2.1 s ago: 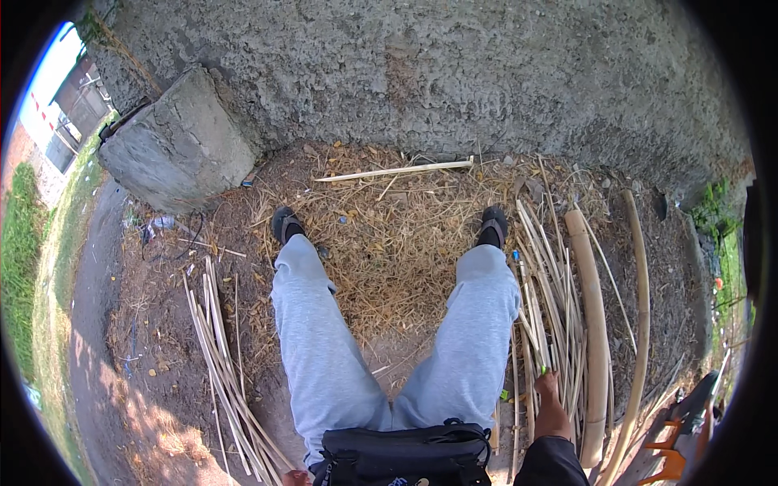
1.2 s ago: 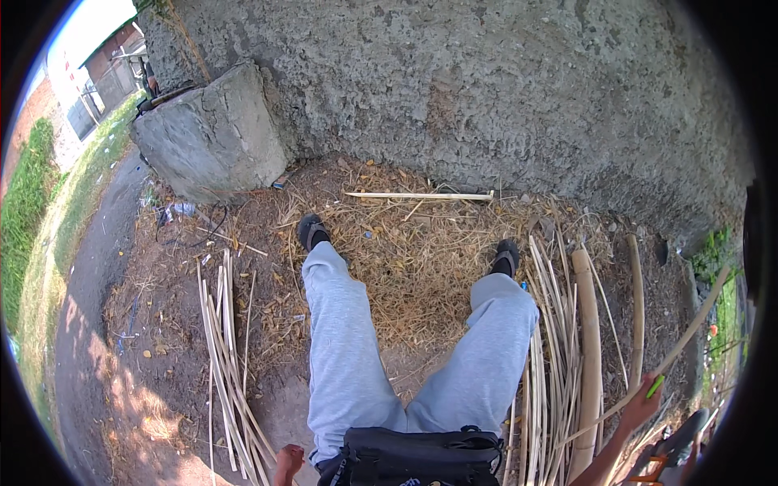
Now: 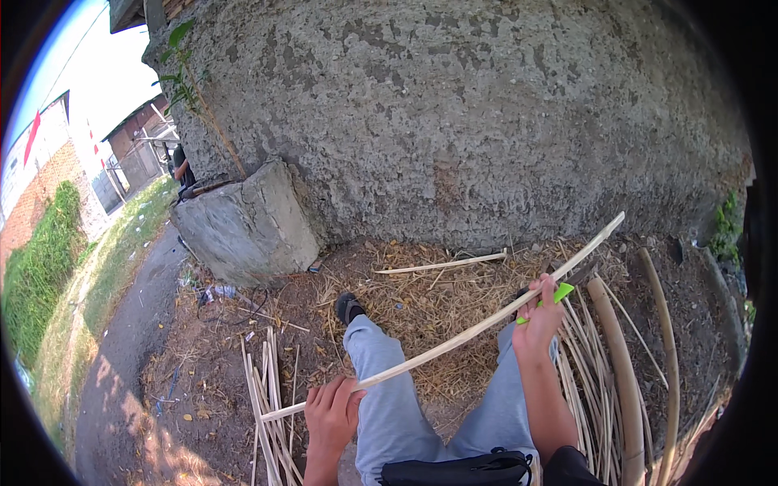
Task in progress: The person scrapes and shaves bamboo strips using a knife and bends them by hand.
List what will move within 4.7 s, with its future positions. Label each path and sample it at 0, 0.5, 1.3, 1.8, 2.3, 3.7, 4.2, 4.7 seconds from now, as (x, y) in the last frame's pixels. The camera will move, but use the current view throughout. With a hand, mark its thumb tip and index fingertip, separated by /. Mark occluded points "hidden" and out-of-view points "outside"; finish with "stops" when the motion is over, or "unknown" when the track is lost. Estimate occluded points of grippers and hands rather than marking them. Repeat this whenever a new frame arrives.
green-handled knife: (560, 293) (492, 289) (492, 299) (488, 301) (487, 300) (534, 288) (561, 286) (567, 294)
long flat bamboo strip: (459, 339) (433, 336) (434, 344) (435, 342) (424, 345) (439, 298) (476, 282) (473, 280)
left hand: (367, 394)/(351, 381) (345, 403)/(341, 396) (352, 424)/(348, 416) (345, 426)/(343, 421) (337, 419)/(330, 418) (400, 326)/(389, 308) (417, 282)/(417, 278) (369, 272)/(370, 276)
right hand: (552, 278)/(543, 274) (477, 291)/(469, 296) (475, 303)/(468, 297) (469, 306)/(461, 299) (469, 305)/(461, 299) (517, 279)/(514, 275) (547, 273)/(544, 270) (554, 281)/(550, 278)

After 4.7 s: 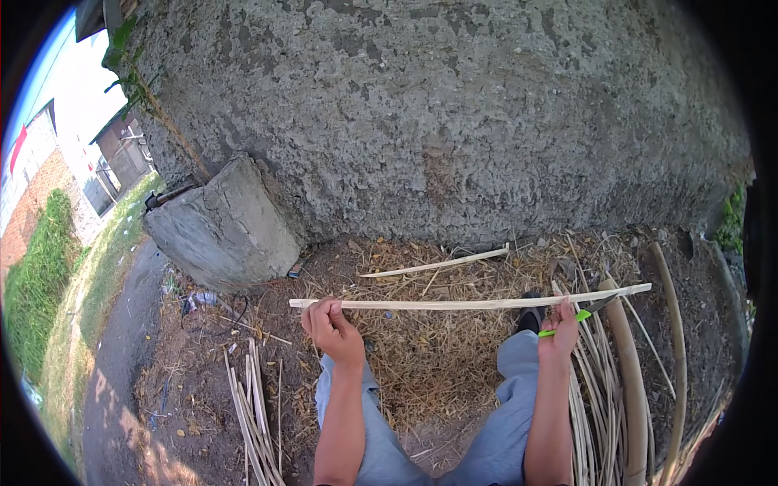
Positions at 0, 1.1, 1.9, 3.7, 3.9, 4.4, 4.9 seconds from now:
green-handled knife: (583, 315) (593, 324) (557, 310) (410, 398) (411, 397) (423, 392) (419, 388)
long flat bamboo strip: (472, 305) (487, 308) (438, 311) (404, 350) (408, 349) (432, 353) (419, 355)
left hand: (337, 302)/(339, 305) (326, 298)/(325, 299) (417, 342)/(400, 311) (365, 437)/(361, 441) (366, 433)/(362, 435) (368, 431)/(374, 437) (364, 441)/(367, 448)
right hand: (569, 299)/(564, 294) (584, 305)/(580, 301) (538, 296)/(535, 301) (413, 408)/(426, 398) (414, 407)/(424, 400) (424, 404)/(434, 394) (422, 398)/(433, 387)

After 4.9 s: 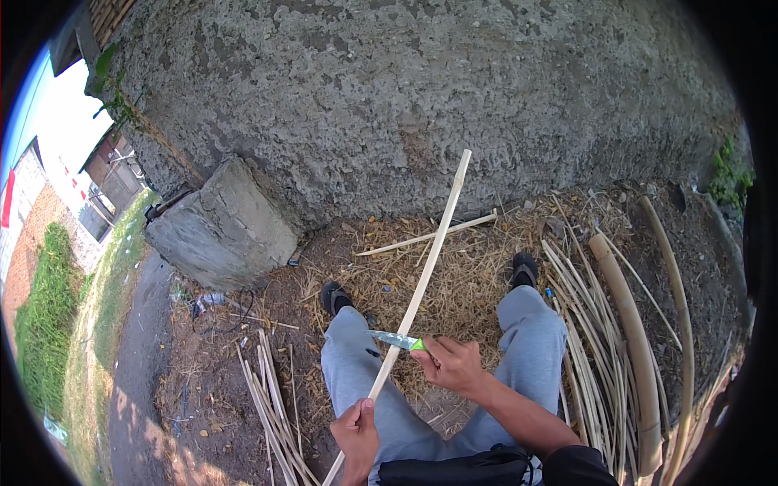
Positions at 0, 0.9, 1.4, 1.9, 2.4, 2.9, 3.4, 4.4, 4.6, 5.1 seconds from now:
green-handled knife: (412, 344) (468, 277) (457, 281) (468, 269) (465, 282) (426, 319) (463, 279) (397, 363) (398, 362) (411, 339)
long flat bamboo strip: (411, 315) (415, 348) (400, 349) (401, 366) (385, 350) (395, 348) (391, 349) (392, 324) (392, 325) (398, 334)
left hand: (368, 401)/(372, 410) (348, 454)/(349, 460) (331, 462)/(337, 463) (322, 476)/outside (311, 473)/(316, 484) (317, 469)/(319, 483) (312, 471)/(314, 483) (359, 404)/(369, 415) (359, 408)/(368, 418) (366, 415)/(378, 428)
right hand: (416, 353)/(425, 342) (471, 287)/(476, 287) (463, 291)/(470, 286) (462, 286)/(469, 289) (468, 292)/(467, 293) (432, 328)/(435, 320) (469, 288)/(469, 288) (400, 374)/(409, 362) (400, 373)/(410, 361) (414, 348)/(422, 340)

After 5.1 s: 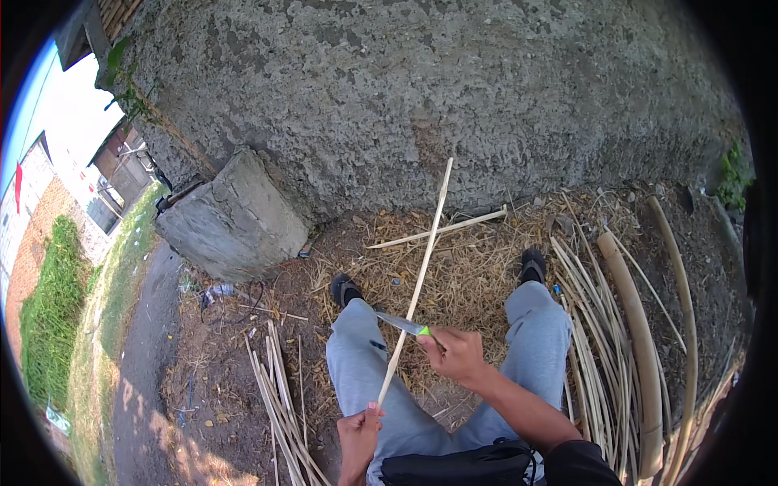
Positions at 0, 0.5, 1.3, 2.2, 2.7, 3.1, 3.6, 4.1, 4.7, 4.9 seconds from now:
green-handled knife: (419, 329) (410, 359) (435, 308) (451, 287) (428, 309) (438, 290) (470, 273) (492, 273) (480, 274) (481, 272)
long flat bamboo strip: (406, 326) (402, 323) (408, 336) (403, 346) (392, 343) (391, 349) (406, 365) (396, 342) (410, 353) (414, 354)
left hand: (373, 406)/(384, 419) (371, 403)/(387, 419) (370, 429)/(376, 439) (337, 463)/(339, 482) (331, 460)/(335, 475) (328, 462)/(328, 480) (326, 468)/(329, 483) (327, 459)/(329, 470) stops
right hand: (423, 339)/(430, 331) (413, 366)/(421, 356) (438, 317)/(445, 311) (454, 293)/(461, 291) (437, 314)/(444, 308) (439, 300)/(450, 297) (463, 285)/(472, 292) (478, 273)/(471, 288) (462, 276)/(457, 285) (470, 273)/(461, 287)

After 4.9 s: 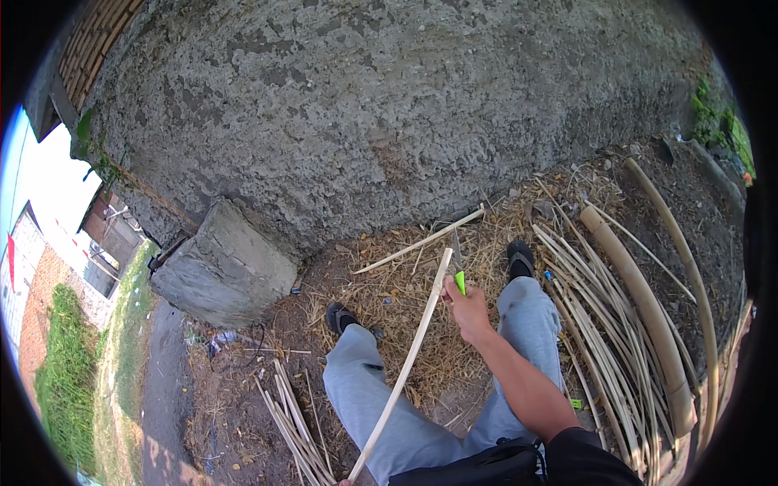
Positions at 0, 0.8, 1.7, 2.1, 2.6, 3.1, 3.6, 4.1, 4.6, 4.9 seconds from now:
green-handled knife: (459, 277) (473, 270) (453, 299) (449, 289) (398, 363) (394, 364) (398, 351) (421, 300) (435, 284) (413, 328)
long flat bamboo strip: (407, 368) (409, 370) (410, 340) (419, 341) (381, 325) (379, 322) (384, 324) (400, 344) (407, 360) (388, 355)
left hand: (346, 481)/outside (348, 481)/outside (367, 457)/(361, 455) (386, 442)/(379, 441) (363, 409)/(381, 427) (365, 413)/(382, 433) (378, 430)/(383, 441) (382, 446)/(385, 458) (375, 474)/(378, 485) (368, 460)/(376, 473)
right hand: (448, 280)/(442, 295) (461, 271)/(460, 289) (433, 305)/(436, 306) (433, 302)/(426, 302) (405, 370)/(404, 355) (396, 374)/(405, 360) (400, 358)/(409, 347) (418, 309)/(427, 306) (438, 291)/(445, 288) (415, 336)/(421, 328)

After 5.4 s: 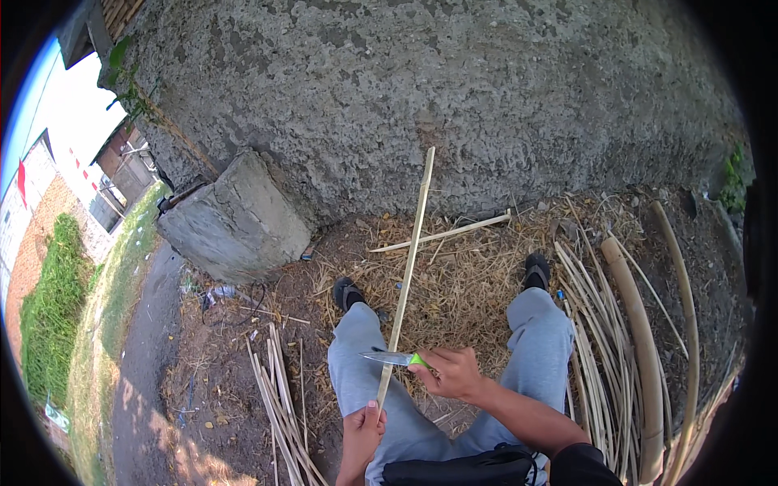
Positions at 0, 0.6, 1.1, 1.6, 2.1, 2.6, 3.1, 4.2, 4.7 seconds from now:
green-handled knife: (411, 358) (408, 363) (435, 342) (503, 260) (500, 266) (502, 262) (416, 351) (420, 341) (458, 287)
long flat bamboo strip: (399, 317) (405, 313) (414, 311) (429, 350) (427, 357) (403, 360) (397, 334) (404, 332) (416, 351)
left hand: (370, 401)/(384, 423) (383, 408)/(395, 409) (381, 410)/(388, 412) (372, 445)/(368, 435) (370, 448)/(365, 438) (362, 448)/(358, 437) (375, 417)/(382, 420) (379, 434)/(380, 438) (365, 463)/(370, 466)
right hand: (411, 369)/(420, 355) (412, 370)/(418, 357) (424, 350)/(432, 339) (486, 257)/(491, 254) (482, 267)/(484, 272) (490, 265)/(490, 269) (423, 358)/(426, 351) (423, 349)/(433, 340) (459, 296)/(467, 298)

